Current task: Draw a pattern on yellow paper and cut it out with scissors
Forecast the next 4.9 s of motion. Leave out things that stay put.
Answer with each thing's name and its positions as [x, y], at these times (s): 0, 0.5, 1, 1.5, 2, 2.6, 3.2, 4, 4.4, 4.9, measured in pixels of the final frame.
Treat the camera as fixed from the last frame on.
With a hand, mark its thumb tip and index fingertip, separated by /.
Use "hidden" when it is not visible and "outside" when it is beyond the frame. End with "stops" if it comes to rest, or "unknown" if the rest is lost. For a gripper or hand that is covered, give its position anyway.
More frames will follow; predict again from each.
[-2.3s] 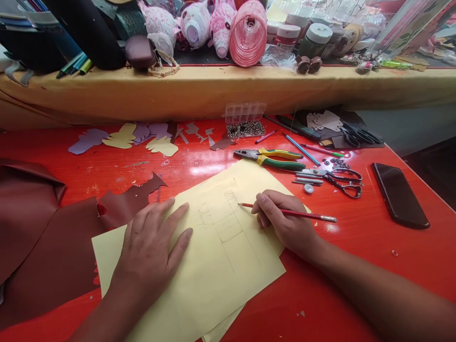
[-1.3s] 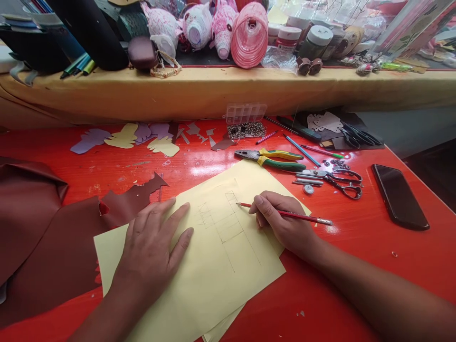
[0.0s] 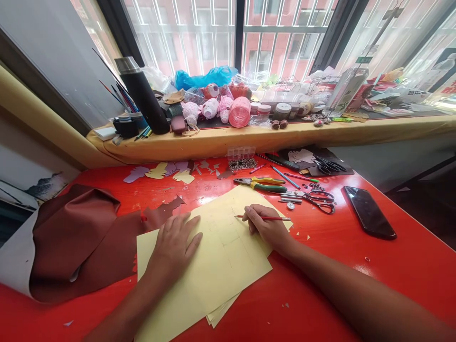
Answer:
red pencil: [264, 218] [275, 222] [286, 241] [284, 230] [288, 222] stops
yellow paper sheet with pencil pattern: [204, 260] [204, 260] [204, 260] [204, 260] [197, 267] [198, 273] [240, 208] [212, 251] stops
left hand: [197, 231]/[199, 219] [195, 231]/[198, 219] [195, 232]/[198, 219] [192, 233]/[194, 219] [185, 228]/[191, 223] [183, 225]/[188, 219] [155, 212]/[157, 205] [161, 213]/[164, 209] [168, 215]/[171, 212] [172, 217]/[175, 215]
right hand: [244, 205]/[246, 222] [251, 203]/[247, 219] [261, 225]/[258, 229] [272, 221]/[269, 214] [252, 229]/[246, 222] [235, 248]/[234, 249] [283, 226]/[274, 224] [250, 268]/[263, 290] [304, 218]/[304, 221] [316, 202]/[313, 193]

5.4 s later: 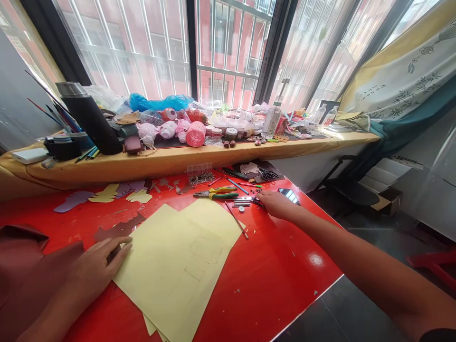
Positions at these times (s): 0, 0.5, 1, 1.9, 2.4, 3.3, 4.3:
yellow paper sheet with pencil pattern: [173, 264] [173, 264] [173, 264] [179, 269] [164, 248] [161, 268] [143, 240]
metal scissors with dark handles: [254, 199] [253, 200] [261, 216] [186, 235] [201, 219] [205, 217] [197, 232]
left hand: [128, 244]/[131, 243] [130, 245]/[133, 241] [130, 245]/[133, 240] [128, 246]/[126, 247] [103, 235]/[101, 234] [90, 239]/[86, 236] [124, 237]/[122, 233]
right hand: [259, 208]/[255, 201] [262, 208]/[258, 201] [272, 225]/[265, 214] [196, 239]/[196, 225] [199, 230]/[199, 224] [205, 233]/[203, 234] [195, 240]/[196, 240]

